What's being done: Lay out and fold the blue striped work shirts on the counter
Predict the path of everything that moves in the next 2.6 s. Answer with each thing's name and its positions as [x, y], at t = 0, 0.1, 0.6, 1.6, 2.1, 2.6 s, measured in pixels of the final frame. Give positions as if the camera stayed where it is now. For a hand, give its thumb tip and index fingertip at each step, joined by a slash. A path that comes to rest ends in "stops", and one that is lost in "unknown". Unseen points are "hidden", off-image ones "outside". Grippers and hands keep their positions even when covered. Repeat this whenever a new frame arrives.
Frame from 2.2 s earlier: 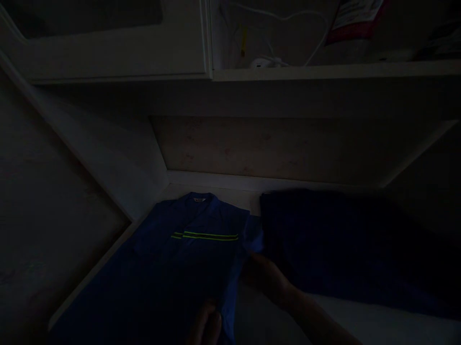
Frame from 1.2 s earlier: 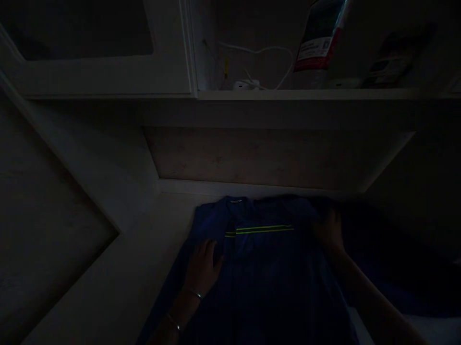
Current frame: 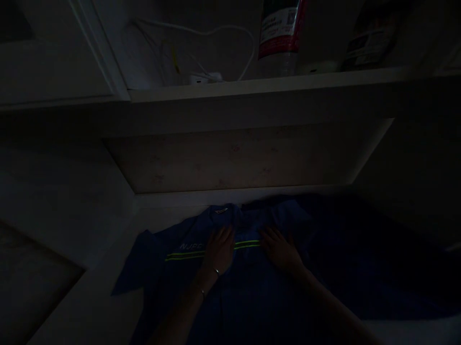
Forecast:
left hand: [233, 243]/[235, 232] [233, 243]/[233, 232] [196, 234]/[196, 226] [166, 247]/[161, 238] [148, 247]/[147, 241] [135, 261]/[120, 267]

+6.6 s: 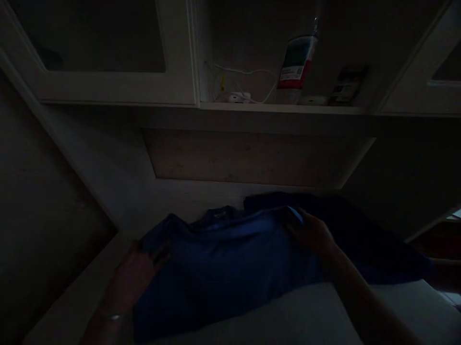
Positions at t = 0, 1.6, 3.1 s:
blue work shirt with thin green stripes and NJPC logo: [227, 268] [325, 238] [297, 234]
left hand: [149, 234]/[161, 231] [270, 230]/[262, 225] [193, 244]/[196, 240]

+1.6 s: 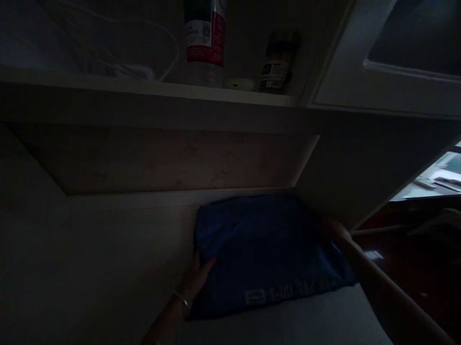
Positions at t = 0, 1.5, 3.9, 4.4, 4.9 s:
blue work shirt with thin green stripes and NJPC logo: [270, 257] [242, 255] [265, 261] [259, 285] [253, 310]
left hand: [215, 253]/[208, 244] [106, 294]/[117, 283] [212, 243]/[215, 243] outside [201, 289]/[203, 270]

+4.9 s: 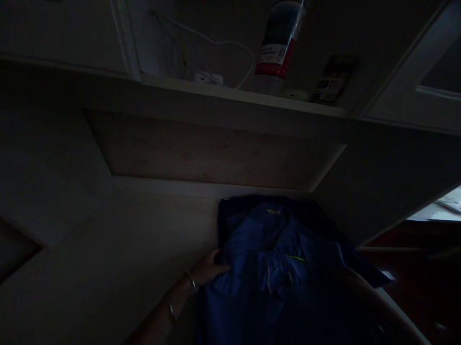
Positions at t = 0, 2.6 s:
blue work shirt with thin green stripes and NJPC logo: [277, 292] [137, 247]
left hand: [232, 268]/[229, 254] [107, 235]/[102, 227]
right hand: [328, 268]/[327, 267] [201, 225]/[205, 218]

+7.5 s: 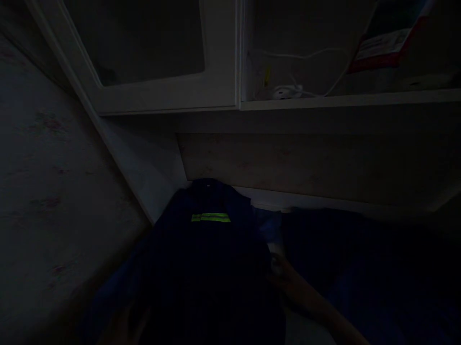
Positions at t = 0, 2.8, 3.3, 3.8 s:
navy work shirt with double green stripe: [205, 268] [231, 254] stops

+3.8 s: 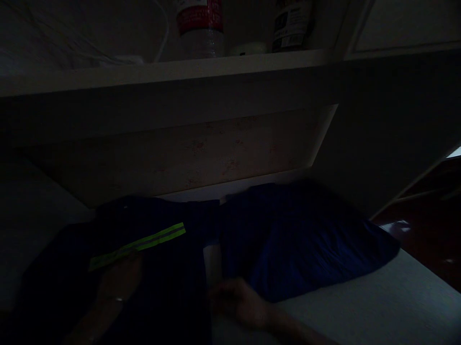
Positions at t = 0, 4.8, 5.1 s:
navy work shirt with green and grey stripe: [303, 241] [303, 241] [142, 317]
left hand: [151, 263]/[153, 258] outside [136, 258]/[134, 249]
right hand: [212, 302]/[204, 299] [219, 234]/[234, 216] [187, 295]/[180, 283]

